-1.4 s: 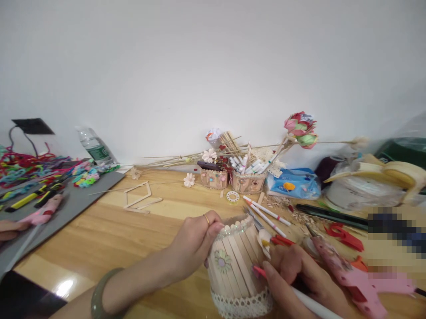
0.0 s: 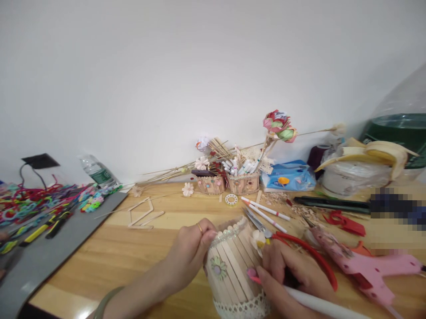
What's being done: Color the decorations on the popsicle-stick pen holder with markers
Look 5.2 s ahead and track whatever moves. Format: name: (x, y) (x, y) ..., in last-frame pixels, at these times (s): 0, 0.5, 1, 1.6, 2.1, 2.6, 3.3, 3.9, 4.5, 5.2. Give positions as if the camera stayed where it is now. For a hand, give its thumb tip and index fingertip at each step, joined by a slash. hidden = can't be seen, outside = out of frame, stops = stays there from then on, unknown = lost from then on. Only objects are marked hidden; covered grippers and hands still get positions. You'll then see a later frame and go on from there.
white double-ended marker with pink tip and yellow band: (308, 300) (311, 303) (325, 300) (321, 302) (319, 297) (322, 300) (321, 298) (324, 299) (320, 300) (315, 308)

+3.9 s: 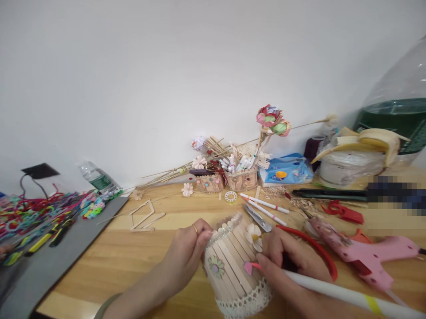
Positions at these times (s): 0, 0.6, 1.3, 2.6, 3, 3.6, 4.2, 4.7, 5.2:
popsicle-stick pen holder with lace trim: (235, 267) (235, 267) (236, 268) (237, 269) (233, 271) (223, 258) (231, 226) (227, 227) (226, 235)
white double-ended marker with pink tip and yellow band: (319, 286) (316, 288) (312, 296) (336, 251) (316, 253) (262, 263) (336, 240) (281, 208) (292, 235)
left hand: (208, 229)/(207, 248) (209, 229)/(206, 248) (209, 228)/(206, 247) (208, 229)/(204, 248) (200, 228)/(193, 248) (202, 215)/(190, 236) (224, 203)/(214, 218) (222, 199)/(213, 213) (224, 203)/(212, 219)
right hand: (255, 255)/(283, 278) (254, 255)/(281, 276) (255, 259)/(281, 284) (269, 227)/(291, 252) (273, 216)/(264, 215) (226, 293)/(239, 221) (285, 203)/(268, 195) (239, 199)/(250, 218) (240, 217)/(256, 227)

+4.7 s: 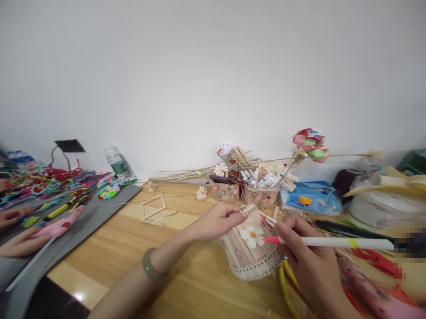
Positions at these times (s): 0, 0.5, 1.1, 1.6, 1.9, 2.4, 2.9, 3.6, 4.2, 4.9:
popsicle-stick pen holder with lace trim: (250, 245) (251, 254) (246, 254) (251, 256) stops
white double-ended marker with pink tip and yellow band: (325, 242) (339, 276) (302, 274) (311, 273) (293, 279) (292, 276) (298, 276) (304, 280) (305, 281) (307, 284)
left hand: (248, 214)/(235, 226) (251, 220)/(235, 233) (248, 217)/(234, 231) (251, 221)/(237, 236) (251, 222)/(234, 235) (250, 222)/(235, 235) (250, 221)/(235, 235) (250, 221)/(235, 235) stops
right hand: (275, 221)/(282, 243) (272, 239)/(289, 255) (272, 246)/(279, 254) (278, 246)/(287, 254) (265, 254)/(275, 265) (263, 252)/(270, 262) (264, 249)/(272, 257) (266, 247)/(273, 255) (270, 248)/(278, 261) (270, 247)/(279, 261)

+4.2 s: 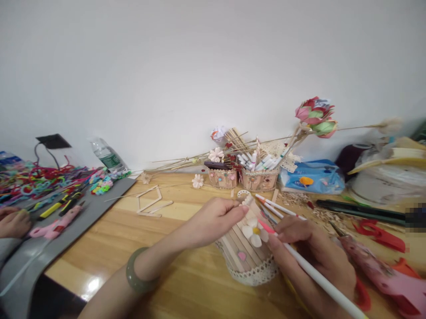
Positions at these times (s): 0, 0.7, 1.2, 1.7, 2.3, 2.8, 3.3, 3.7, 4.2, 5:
popsicle-stick pen holder with lace trim: (248, 245) (248, 246) (247, 246) (251, 245) (249, 245) (248, 246) (241, 247) (241, 251) (241, 255) (241, 257)
white double-ended marker with pink tip and yellow band: (311, 271) (314, 273) (314, 275) (338, 253) (298, 246) (290, 245) (318, 219) (298, 254) (291, 256) (290, 260)
left hand: (247, 208)/(234, 224) (247, 207)/(235, 224) (247, 207)/(235, 225) (247, 206)/(236, 226) (247, 202)/(233, 223) (247, 203)/(236, 224) (242, 201)/(244, 222) (243, 204)/(234, 224) (246, 205)/(232, 226) (246, 205)/(237, 229)
right hand: (270, 235)/(280, 249) (271, 235)/(282, 250) (271, 237)/(285, 255) (301, 225)/(287, 226) (278, 234)/(258, 218) (274, 221)/(260, 211) (279, 205)/(279, 201) (259, 229)/(273, 242) (256, 229)/(270, 245) (256, 231)/(272, 250)

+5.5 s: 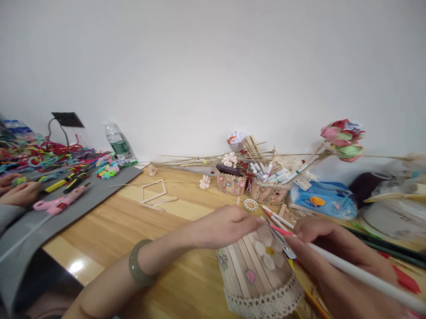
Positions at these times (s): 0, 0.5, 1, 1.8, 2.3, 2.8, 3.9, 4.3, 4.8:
popsicle-stick pen holder with lace trim: (258, 270) (239, 273) (233, 277) stops
white double-ended marker with pink tip and yellow band: (343, 265) (335, 257) (315, 252) (313, 255) (313, 256) (312, 255) (321, 251) (325, 253) (324, 253)
left hand: (266, 218)/(246, 239) (260, 229)/(236, 238) (253, 236)/(239, 247) (254, 235)/(236, 243) (254, 236)/(236, 244) (256, 237)/(235, 244) stops
right hand: (291, 239)/(303, 249) (265, 232)/(285, 253) (253, 233)/(274, 257) (254, 234)/(274, 259) (255, 236)/(275, 263) (256, 237)/(278, 264) (262, 232)/(281, 259) (266, 232)/(285, 258) (266, 233)/(286, 260)

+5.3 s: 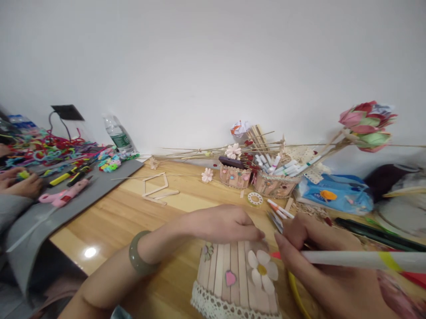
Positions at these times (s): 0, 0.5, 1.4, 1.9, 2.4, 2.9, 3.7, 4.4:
popsicle-stick pen holder with lace trim: (236, 279) (237, 279) (237, 278) (245, 264) (252, 227) (254, 223) stops
white double-ended marker with pink tip and yellow band: (349, 259) (348, 258) (345, 257) (383, 243) (415, 243) (409, 257) (368, 246) (374, 300)
white marker cap: hidden hidden hidden hidden (254, 206) (269, 212) (274, 243) hidden
left hand: (262, 236)/(241, 244) (264, 237)/(241, 245) (262, 236)/(241, 244) (265, 221)/(239, 234) (265, 213)/(261, 219) (275, 218)/(294, 208) (282, 253)/(289, 251) (280, 230)/(277, 223)
right hand: (277, 231)/(300, 261) (278, 231)/(301, 263) (278, 233)/(304, 265) (300, 210)/(328, 242) (342, 198)/(326, 218) (330, 207)/(347, 246) (302, 203)/(313, 243) (298, 226)/(300, 280)

